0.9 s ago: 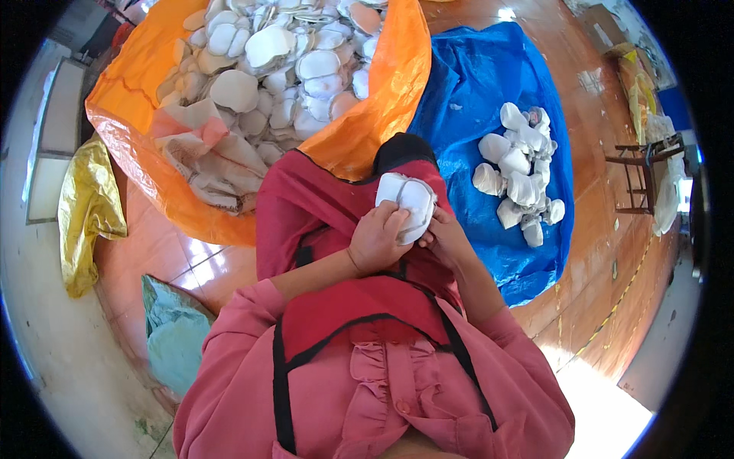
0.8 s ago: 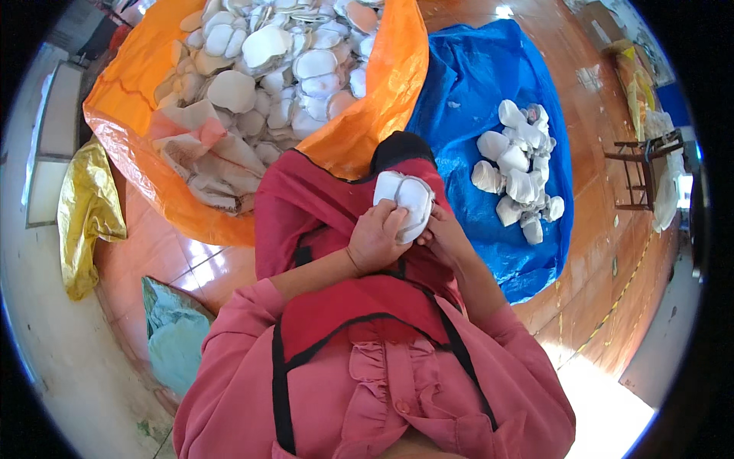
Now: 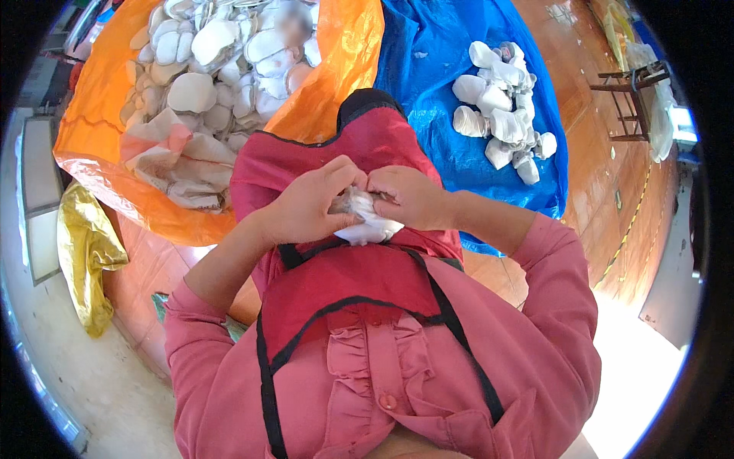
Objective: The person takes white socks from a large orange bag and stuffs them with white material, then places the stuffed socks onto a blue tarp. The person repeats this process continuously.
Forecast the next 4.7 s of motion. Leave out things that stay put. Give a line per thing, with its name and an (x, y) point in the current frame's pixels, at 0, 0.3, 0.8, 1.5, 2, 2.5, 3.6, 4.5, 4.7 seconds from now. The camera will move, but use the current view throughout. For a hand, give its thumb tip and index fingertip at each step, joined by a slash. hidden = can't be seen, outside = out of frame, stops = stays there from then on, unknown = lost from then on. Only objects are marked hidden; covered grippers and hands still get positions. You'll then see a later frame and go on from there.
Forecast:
white fabric sock bundle: (365, 219) (362, 230) (361, 234) (361, 232) (360, 231) (355, 225) (350, 232) stops
left hand: (354, 222)/(360, 189) (349, 235)/(356, 209) (352, 243)/(355, 220) (352, 252)/(349, 231) (346, 241)/(349, 228) (346, 244)/(352, 238) (335, 236)/(334, 224) (336, 241)/(341, 226) (339, 238)/(341, 230)
right hand: (374, 209)/(372, 198) (372, 224)/(363, 212) (375, 234)/(361, 222) (368, 230)/(359, 223) (362, 224)/(357, 221) (355, 225)/(353, 225) (372, 250)/(349, 226) (370, 254)/(356, 232) (373, 251)/(357, 230)

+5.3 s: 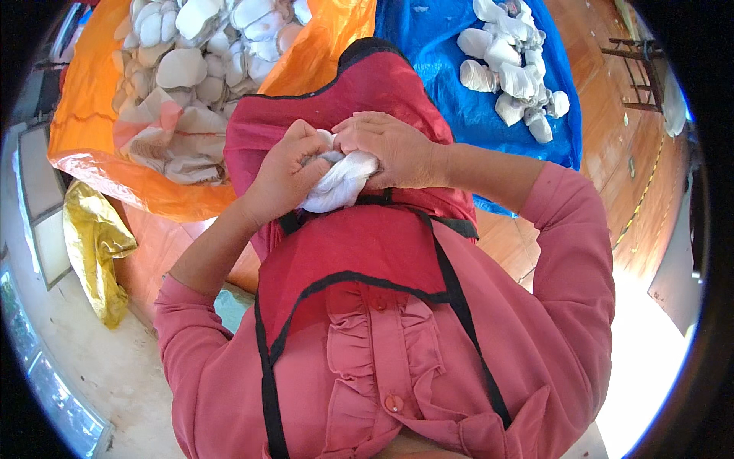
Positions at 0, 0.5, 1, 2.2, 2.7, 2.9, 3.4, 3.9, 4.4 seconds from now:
white fabric sock bundle: (338, 176) (331, 159) (332, 146) (336, 145) (333, 143) (333, 143) (334, 145) (333, 144) (327, 147)
left hand: (324, 164)/(330, 156) (316, 134)/(325, 132) (312, 122)/(319, 120) (321, 126)/(320, 126) (315, 126)/(312, 125) (315, 130)/(313, 127) (320, 128)/(318, 129) (314, 121)/(315, 124) (307, 121)/(313, 121)
right hand: (362, 184)/(342, 150) (351, 168)/(338, 124) (347, 152)/(342, 114) (350, 144)/(349, 124) (349, 134)/(342, 125) (351, 137)/(344, 130) (355, 148)/(354, 132) (359, 157)/(348, 131) (346, 155)/(341, 121)

